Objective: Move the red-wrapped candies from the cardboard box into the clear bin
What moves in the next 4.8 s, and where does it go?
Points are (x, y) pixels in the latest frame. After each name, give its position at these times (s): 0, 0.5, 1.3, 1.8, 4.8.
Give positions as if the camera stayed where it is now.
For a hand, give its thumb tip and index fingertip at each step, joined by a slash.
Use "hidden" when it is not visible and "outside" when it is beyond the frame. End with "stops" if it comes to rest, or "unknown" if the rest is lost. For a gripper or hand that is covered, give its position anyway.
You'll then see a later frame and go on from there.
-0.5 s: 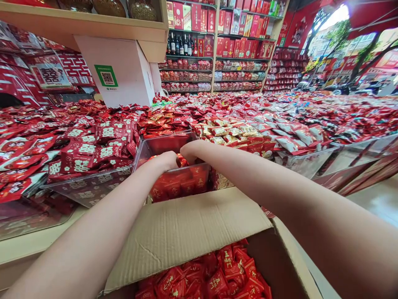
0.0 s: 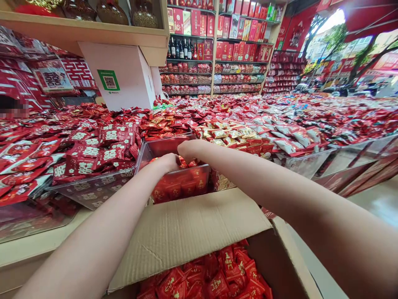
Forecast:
red-wrapped candy: (181, 161) (191, 157) stops
red candy with gold lettering: hidden hidden hidden (213, 297) outside
left hand: (186, 166)/(182, 166) (187, 161)/(183, 160) outside outside/(209, 286) (196, 296)/outside

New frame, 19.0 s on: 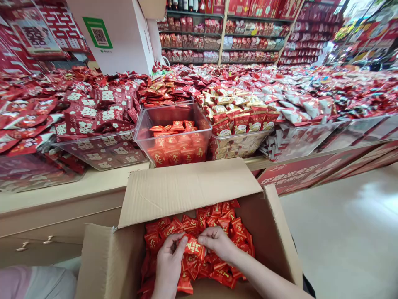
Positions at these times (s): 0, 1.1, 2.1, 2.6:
left hand: (187, 238)/(184, 237) (187, 238)/(185, 237) (184, 236)/(185, 229) (184, 235)/(180, 221)

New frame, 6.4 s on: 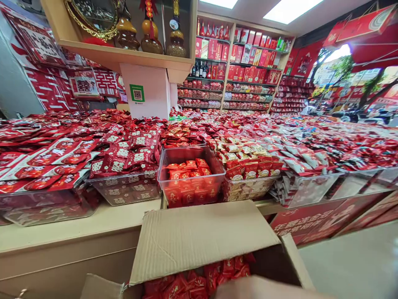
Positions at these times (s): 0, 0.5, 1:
right hand: outside outside (220, 295)/outside

